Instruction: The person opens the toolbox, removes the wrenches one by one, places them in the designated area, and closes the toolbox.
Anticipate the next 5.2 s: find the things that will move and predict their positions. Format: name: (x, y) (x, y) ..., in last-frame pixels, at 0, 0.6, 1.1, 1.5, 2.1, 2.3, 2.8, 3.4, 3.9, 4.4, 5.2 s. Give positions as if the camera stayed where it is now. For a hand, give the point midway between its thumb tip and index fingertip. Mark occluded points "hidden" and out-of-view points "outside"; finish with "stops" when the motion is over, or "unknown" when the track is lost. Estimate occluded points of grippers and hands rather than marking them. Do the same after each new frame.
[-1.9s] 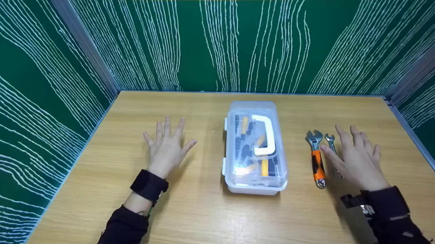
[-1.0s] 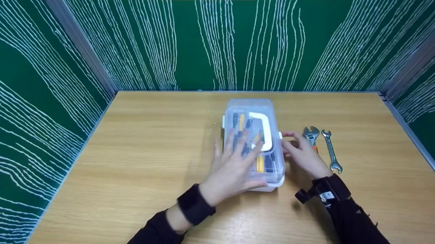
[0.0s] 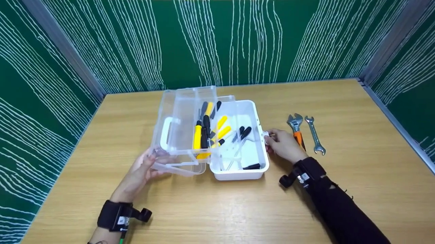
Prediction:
white plastic toolbox with clear lid: (221, 138) (218, 139) (218, 139) (226, 140) (251, 141) stops
orange-handled adjustable wrench: (298, 138) (298, 138) (298, 138) (298, 138) (328, 154) (338, 160) (345, 154) (223, 141) (218, 148) stops
silver open-ended wrench: (315, 135) (315, 135) (315, 135) (311, 128) (326, 136) (331, 139) (344, 146) (216, 128) (217, 136) stops
left hand: (170, 148) (170, 154) (171, 168) (177, 176) (226, 199) (229, 200) (228, 198) stops
right hand: (273, 134) (273, 135) (274, 134) (308, 126) (327, 147) (326, 149) (340, 142) (220, 134) (221, 136) (229, 141) (230, 141)

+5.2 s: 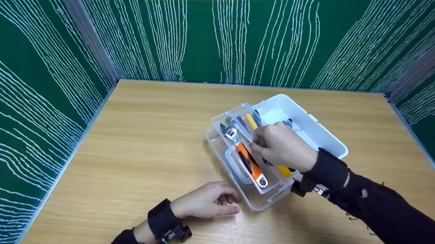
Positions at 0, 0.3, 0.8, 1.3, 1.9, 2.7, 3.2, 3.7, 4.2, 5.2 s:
silver open-ended wrench: (247, 142) (244, 141) (246, 142) (244, 139) (239, 141) (242, 151) (247, 152) (257, 147) (257, 147) hidden
left hand: (248, 206) (248, 206) (248, 206) (248, 206) (248, 207) (248, 208) (248, 208) (246, 189) (228, 164) (301, 127)
right hand: (260, 148) (260, 149) (259, 147) (261, 144) (261, 150) (264, 167) (267, 162) (341, 128) (327, 148) (314, 155)

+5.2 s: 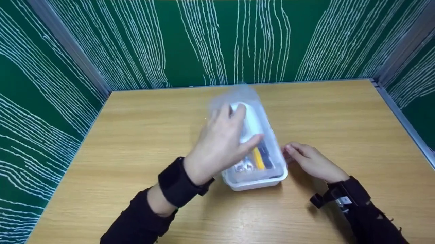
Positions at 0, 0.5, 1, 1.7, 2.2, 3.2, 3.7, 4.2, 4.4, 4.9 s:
white plastic toolbox with clear lid: (250, 142) (253, 143) (252, 143) (252, 142) (251, 142) (171, 123) (145, 101) (145, 101) (148, 100) (245, 89)
left hand: (260, 123) (258, 147) (257, 148) (257, 149) (257, 149) (193, 135) (184, 124) (133, 104) (137, 103) (254, 134)
right hand: (291, 149) (289, 138) (288, 135) (287, 136) (286, 137) (270, 152) (273, 152) (274, 155) (274, 157) (274, 160)

